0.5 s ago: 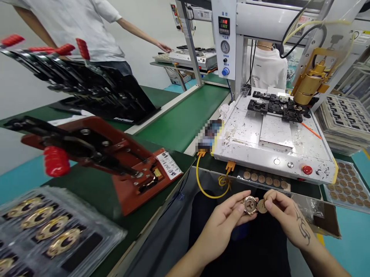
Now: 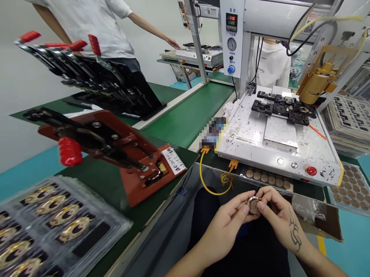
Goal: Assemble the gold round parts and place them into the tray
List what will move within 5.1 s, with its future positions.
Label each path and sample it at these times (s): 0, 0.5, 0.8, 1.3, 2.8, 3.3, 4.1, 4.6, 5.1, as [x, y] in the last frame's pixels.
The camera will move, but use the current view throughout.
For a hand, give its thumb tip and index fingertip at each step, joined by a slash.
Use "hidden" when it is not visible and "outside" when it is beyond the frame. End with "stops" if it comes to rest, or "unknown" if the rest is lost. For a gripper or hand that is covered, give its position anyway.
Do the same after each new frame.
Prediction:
gold round part: [253, 205] [255, 205] [252, 203] [246, 196] [164, 176] [140, 176] [52, 217] [52, 217] hidden
gold round part: [154, 177] [154, 177] [154, 177] [154, 177] [154, 177] [147, 174] outside [41, 252] [95, 245]
brown round disc: [254, 206] [256, 207] [253, 203] [246, 197] [164, 176] [135, 185] [86, 200] hidden hidden
red press lever handle: [70, 152] [70, 152] [70, 152] [70, 152] [70, 152] [70, 152] [70, 152] [23, 164] [9, 169]
left hand: [251, 205]/[257, 192] [255, 210]/[259, 194] [251, 209]/[254, 189] [250, 201]/[246, 197] [70, 163]/[76, 167] [150, 181]/[147, 180] outside outside/[19, 257] outside/[72, 248]
right hand: [259, 202]/[261, 211] [258, 203]/[262, 212] [255, 205]/[253, 202] [248, 196]/[248, 198] [187, 171]/[181, 163] [164, 172]/[161, 169] [25, 55]/[73, 96] outside [80, 236]/[64, 241]

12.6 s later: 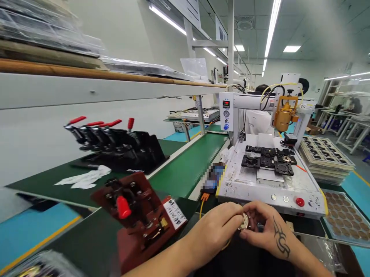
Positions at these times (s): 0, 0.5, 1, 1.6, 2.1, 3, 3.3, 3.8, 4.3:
gold round part: [287, 158] [287, 158] [284, 157] [277, 151] [266, 178] [274, 236] [275, 237] [275, 234] [278, 228]
gold round part: [244, 222] [308, 185] [325, 173] [284, 158] [284, 157] [284, 148] stops
left hand: [242, 223]/[246, 230] [283, 161]/[283, 154] [288, 156]/[285, 154] [277, 157]/[276, 154] [264, 184]/[267, 173] [273, 246]/[279, 235] [274, 246]/[280, 232] [275, 242]/[279, 231] [284, 238]/[279, 224]
right hand: [238, 236]/[239, 219] [309, 191]/[307, 181] [326, 175]/[322, 169] [284, 159]/[284, 157] [282, 156]/[284, 157] [292, 226]/[286, 223] [283, 227]/[277, 220] [295, 252]/[287, 249] [296, 224]/[292, 221]

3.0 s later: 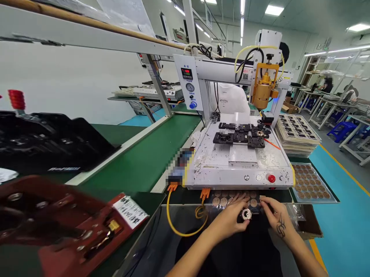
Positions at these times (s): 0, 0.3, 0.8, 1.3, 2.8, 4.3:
gold round part: [246, 214] [247, 214] [247, 212] [248, 208] [237, 223] [222, 223]
brown round disc: hidden hidden hidden [265, 201] [238, 224] [223, 222]
left hand: [246, 223]/[251, 212] [246, 222]/[252, 209] [247, 219]/[251, 209] [254, 217]/[250, 204] [234, 223]/[241, 210] [225, 228]/[224, 230]
right hand: [263, 203]/[258, 200] [255, 204]/[250, 198] [264, 223]/[258, 222] [265, 203]/[263, 199] [241, 219]/[245, 228] [224, 226]/[227, 226]

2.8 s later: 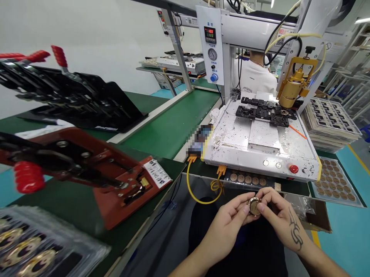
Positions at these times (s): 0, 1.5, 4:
gold round part: [254, 206] [240, 202] hidden
brown round disc: [256, 207] [240, 201] hidden
left hand: [253, 206]/[258, 194] [243, 208]/[240, 209] outside
right hand: [259, 203]/[262, 212] [242, 206]/[243, 205] unknown

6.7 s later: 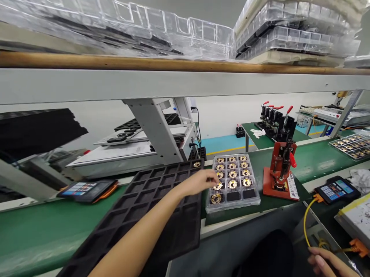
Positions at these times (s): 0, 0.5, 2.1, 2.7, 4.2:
gold round part: [217, 199] [246, 191] hidden outside outside
left hand: [217, 184]/[217, 184] [246, 194]/[245, 196] outside outside outside

